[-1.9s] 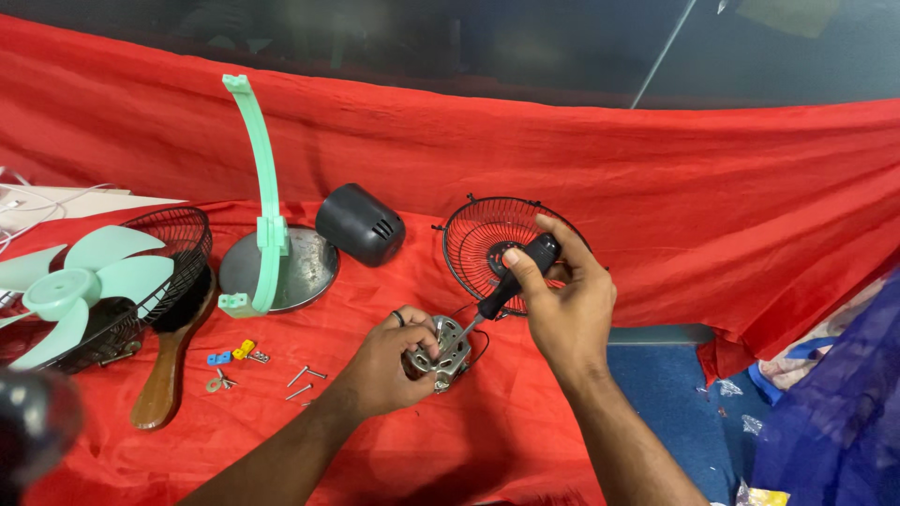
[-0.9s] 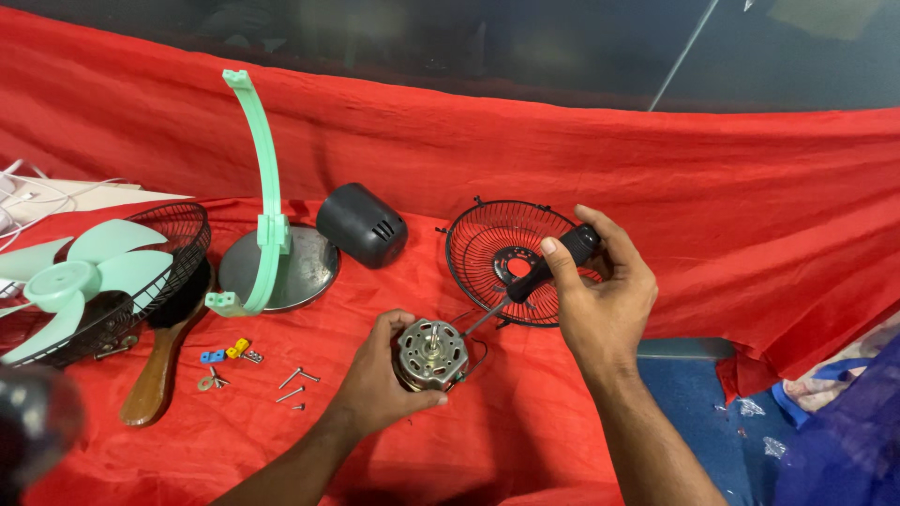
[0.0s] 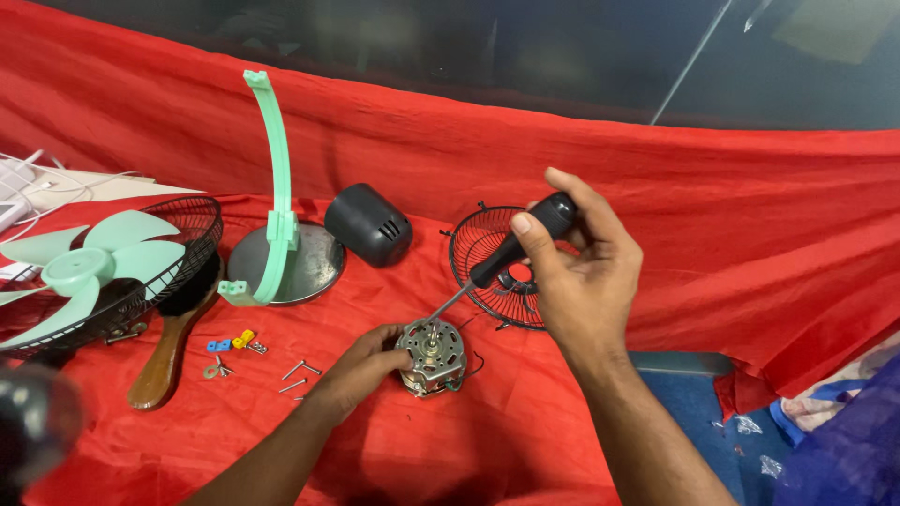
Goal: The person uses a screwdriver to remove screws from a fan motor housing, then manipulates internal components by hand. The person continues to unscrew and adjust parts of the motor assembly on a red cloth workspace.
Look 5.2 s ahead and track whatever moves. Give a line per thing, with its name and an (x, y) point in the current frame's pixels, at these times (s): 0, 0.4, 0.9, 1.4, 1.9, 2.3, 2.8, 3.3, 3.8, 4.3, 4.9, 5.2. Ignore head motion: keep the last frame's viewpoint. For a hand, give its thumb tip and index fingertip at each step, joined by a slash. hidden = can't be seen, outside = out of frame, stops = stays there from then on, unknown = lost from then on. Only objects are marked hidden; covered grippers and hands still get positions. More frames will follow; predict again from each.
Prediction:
black-handled screwdriver: (501, 260) (424, 266) (412, 270) (399, 269) (408, 269) (417, 270) (421, 273) (425, 273) (422, 278) (424, 279) (428, 273) (425, 285)
left hand: (415, 358)/(422, 332) (433, 365)/(418, 354) (423, 368)/(417, 349) (429, 355)/(429, 347) (427, 359)/(421, 343) (429, 356)/(422, 342) (429, 357)/(422, 344) (430, 357)/(422, 343) (428, 360)/(425, 345) (431, 360)/(423, 352) (433, 359)/(423, 350) (438, 365)/(420, 358)
right hand: (519, 223)/(548, 175) (411, 251)/(421, 193) (401, 254)/(410, 199) (382, 242)/(387, 203) (399, 247)/(391, 202) (417, 251)/(400, 218) (403, 239)/(409, 216) (413, 246)/(413, 216) (424, 251)/(407, 217) (413, 243)/(410, 223) (443, 223)/(420, 219) (414, 251)/(411, 235)

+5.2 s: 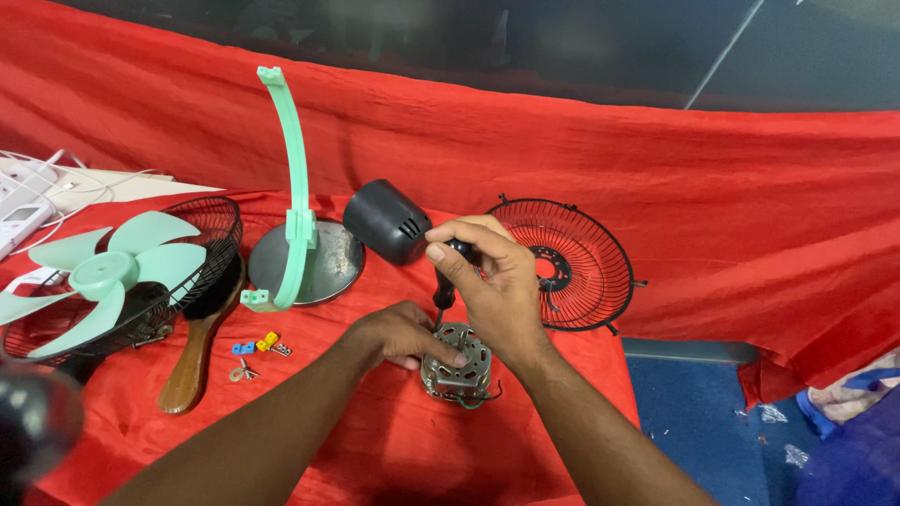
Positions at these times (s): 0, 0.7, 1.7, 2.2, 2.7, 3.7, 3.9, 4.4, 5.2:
right hand: (434, 252)/(431, 236) (436, 246)/(431, 234) (447, 242)/(426, 231) (426, 250)/(423, 240) (430, 249)/(412, 234) (444, 239)/(431, 241) (430, 251)/(430, 241) (452, 232)/(432, 235) (448, 229)/(440, 230)

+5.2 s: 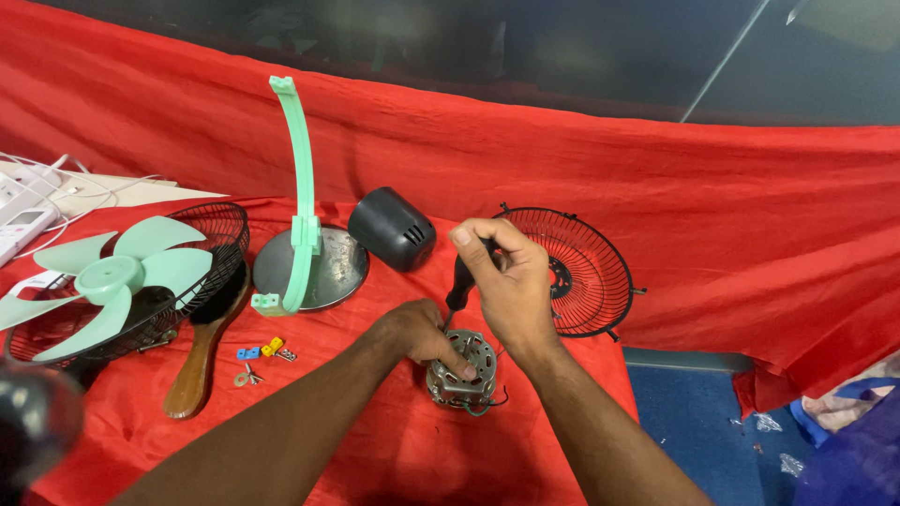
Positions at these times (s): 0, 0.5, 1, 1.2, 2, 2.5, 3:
black-handled screwdriver: (461, 284) (453, 286) (444, 291) (441, 289) (436, 282) (435, 283) (444, 283)
right hand: (460, 235)/(451, 236) (468, 238)/(443, 240) (438, 246)/(424, 239) (457, 241)/(428, 252) (453, 237)/(428, 239) (444, 241)/(423, 234) (439, 238)/(436, 232)

